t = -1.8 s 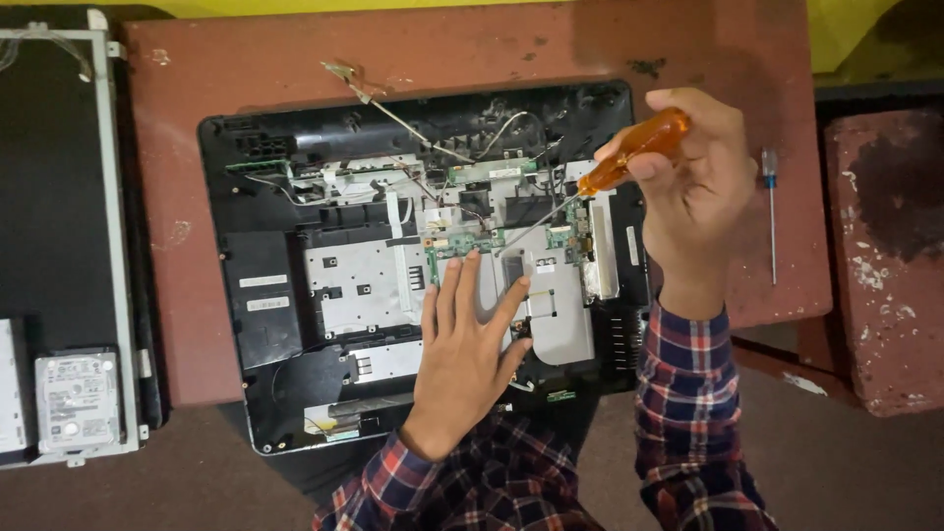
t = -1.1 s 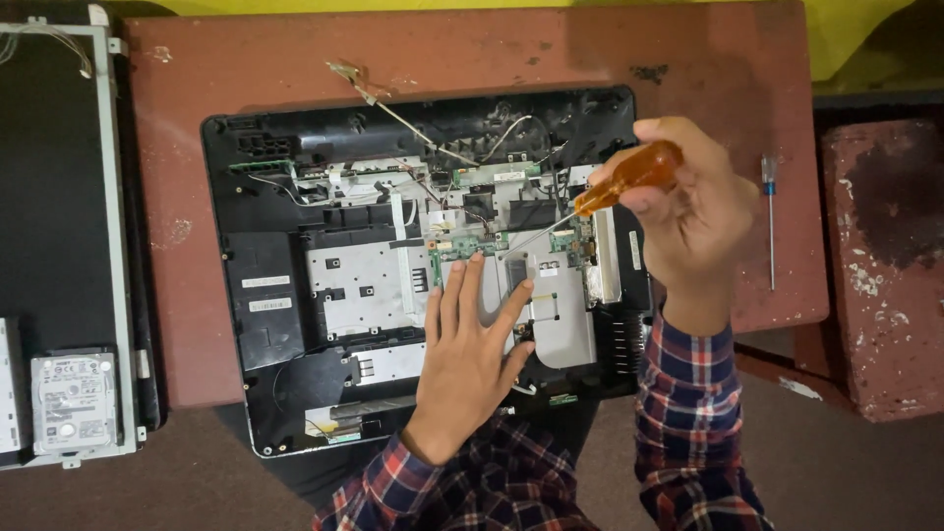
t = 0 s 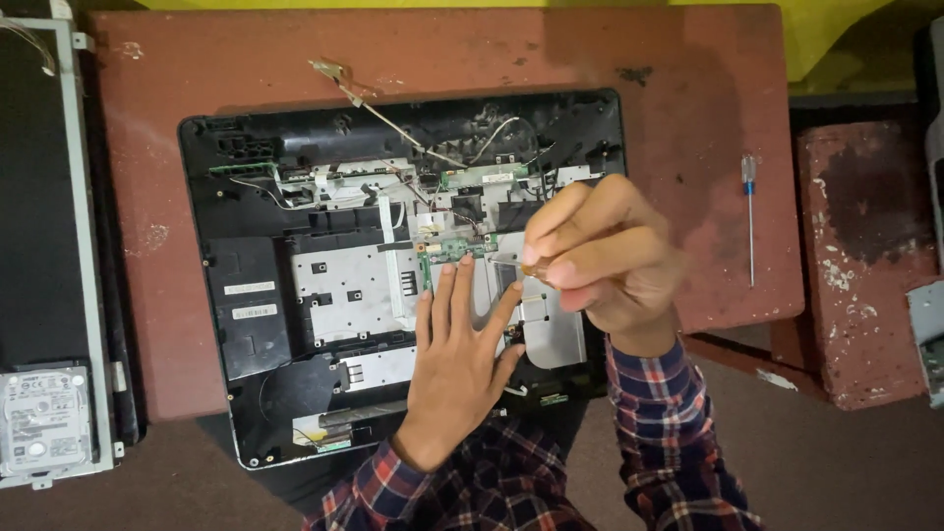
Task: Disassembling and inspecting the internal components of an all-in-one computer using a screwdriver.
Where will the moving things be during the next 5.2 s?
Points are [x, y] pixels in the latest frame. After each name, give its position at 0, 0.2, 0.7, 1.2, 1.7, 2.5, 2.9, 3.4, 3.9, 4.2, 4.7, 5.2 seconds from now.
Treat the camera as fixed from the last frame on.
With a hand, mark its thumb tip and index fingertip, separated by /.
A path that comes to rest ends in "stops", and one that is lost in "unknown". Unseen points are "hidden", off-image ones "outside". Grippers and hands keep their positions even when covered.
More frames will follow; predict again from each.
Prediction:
orange-handled screwdriver: [541, 271] [540, 292] [574, 278] [566, 267] [572, 261] [556, 269] [575, 257] [588, 270] [581, 267] [585, 269] [578, 264] [592, 267]
right hand: [571, 297]/[555, 271] [589, 281]/[540, 291] [590, 292]/[550, 291] [599, 272]/[518, 262] [623, 261]/[563, 231] [581, 256]/[513, 260] [604, 277]/[562, 246] [622, 287]/[578, 252] [607, 254]/[532, 282] [598, 305]/[573, 264] [608, 262]/[524, 278] [632, 306]/[574, 258]

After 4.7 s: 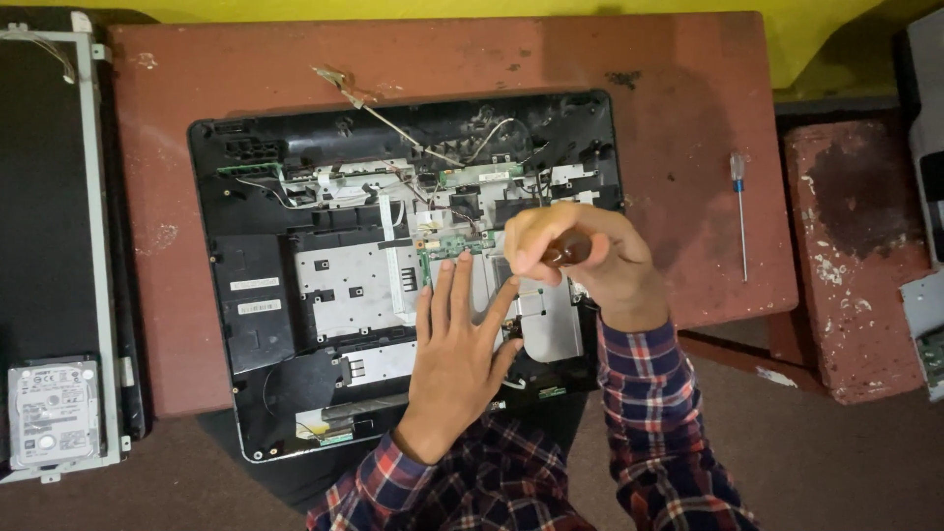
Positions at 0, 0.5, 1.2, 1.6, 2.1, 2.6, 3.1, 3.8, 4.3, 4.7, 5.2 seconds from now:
orange-handled screwdriver: [565, 249] [577, 250] [588, 218] [642, 188] [623, 197] [627, 210] [614, 208] [630, 186] [648, 165] [653, 160] [655, 157]
right hand: [592, 246]/[514, 264] [614, 285]/[560, 243] [605, 210]/[549, 221] [693, 170]/[611, 188] [666, 176]/[588, 199] [663, 188]/[589, 218] [651, 186]/[577, 220] [674, 166]/[594, 188] [690, 147]/[618, 161] [695, 144]/[623, 151] [695, 140]/[629, 147]

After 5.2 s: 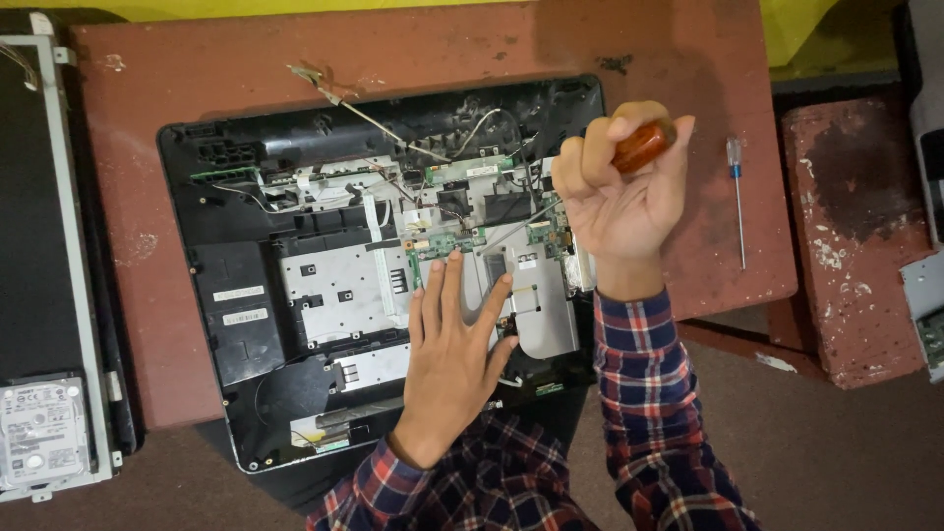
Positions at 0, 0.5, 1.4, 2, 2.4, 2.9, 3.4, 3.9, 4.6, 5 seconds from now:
orange-handled screwdriver: [640, 148] [641, 146] [557, 273] [563, 244] [552, 257] [569, 248] [563, 242] [554, 249] [563, 244] [563, 226]
right hand: [683, 128]/[612, 139] [686, 125]/[615, 133] [579, 282]/[515, 285] [573, 273]/[544, 239] [637, 308]/[543, 235] [583, 268]/[521, 254] [601, 241]/[552, 207] [590, 243]/[510, 250] [593, 261]/[533, 238] [600, 221]/[525, 243]

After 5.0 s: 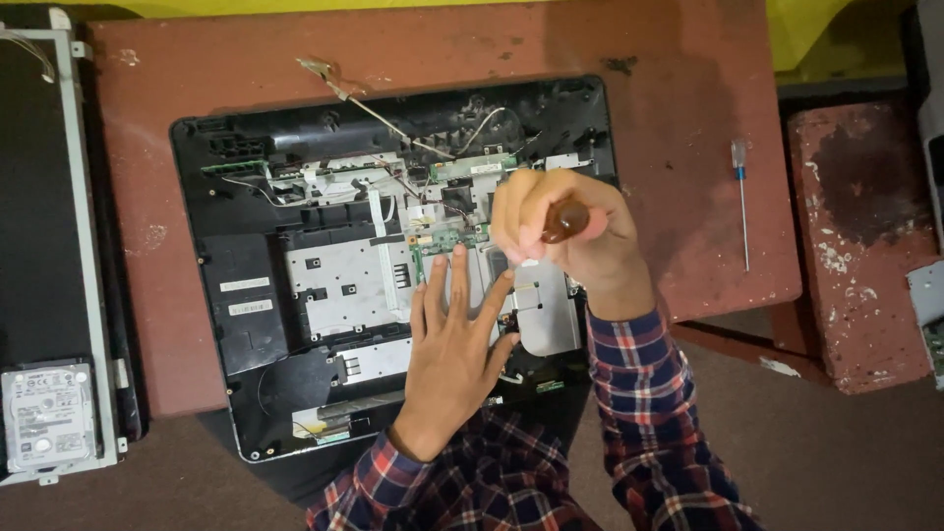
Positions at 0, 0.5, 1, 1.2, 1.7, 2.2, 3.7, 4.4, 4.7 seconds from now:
orange-handled screwdriver: [563, 221] [562, 234] [565, 208] [581, 193] [651, 172] [635, 176] [557, 271] [613, 202] [610, 229]
right hand: [599, 216]/[526, 238] [598, 256]/[531, 241] [608, 203]/[536, 207] [628, 185]/[558, 192] [698, 162]/[627, 167] [682, 170]/[613, 174] [588, 277]/[516, 287] [651, 205]/[596, 186] [683, 276]/[635, 233]

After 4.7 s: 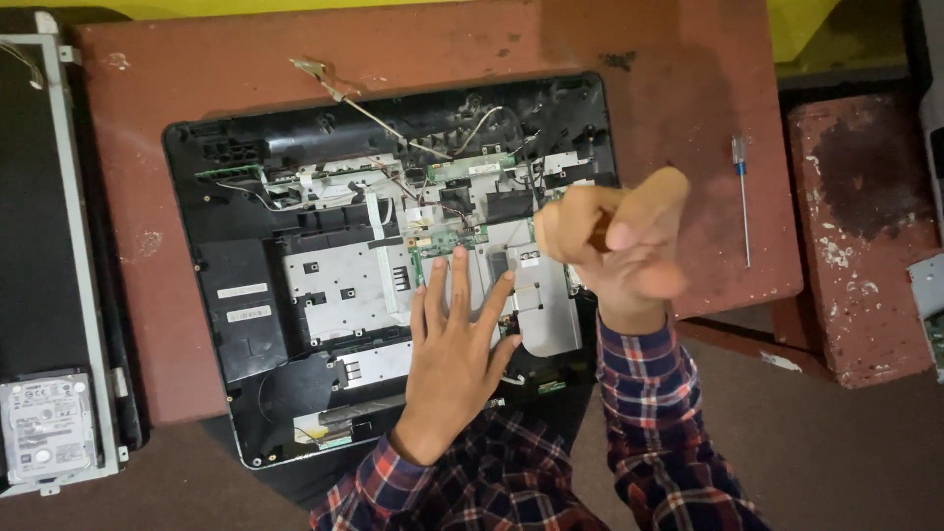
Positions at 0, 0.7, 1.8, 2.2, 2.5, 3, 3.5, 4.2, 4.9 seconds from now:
orange-handled screwdriver: [602, 235] [614, 224] [569, 239] [603, 246] [573, 253] [607, 243] [599, 253] [598, 243] [615, 211]
right hand: [677, 282]/[628, 238] [660, 200]/[591, 226] [619, 250]/[583, 226] [634, 244]/[613, 232] [618, 255]/[576, 239] [624, 270]/[622, 227] [602, 228]/[585, 236] [632, 227]/[558, 262] [660, 221]/[582, 233]

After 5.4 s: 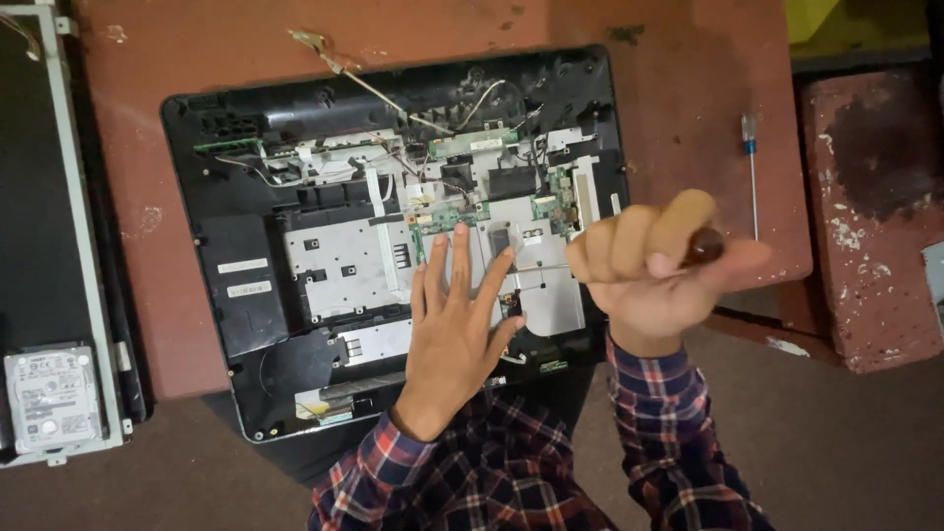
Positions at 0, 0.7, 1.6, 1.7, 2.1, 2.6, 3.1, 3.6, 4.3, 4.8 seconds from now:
orange-handled screwdriver: [696, 248] [661, 254] [602, 281] [583, 305] [612, 286] [597, 301] [598, 312] [594, 300] [601, 313] [605, 304]
right hand: [755, 262]/[662, 272] [717, 254]/[625, 272] [665, 279]/[599, 263] [627, 311]/[560, 305] [654, 309]/[629, 261] [636, 324]/[601, 295] [646, 355]/[611, 305] [666, 304]/[613, 322] [621, 307]/[586, 315] [625, 335]/[609, 291]

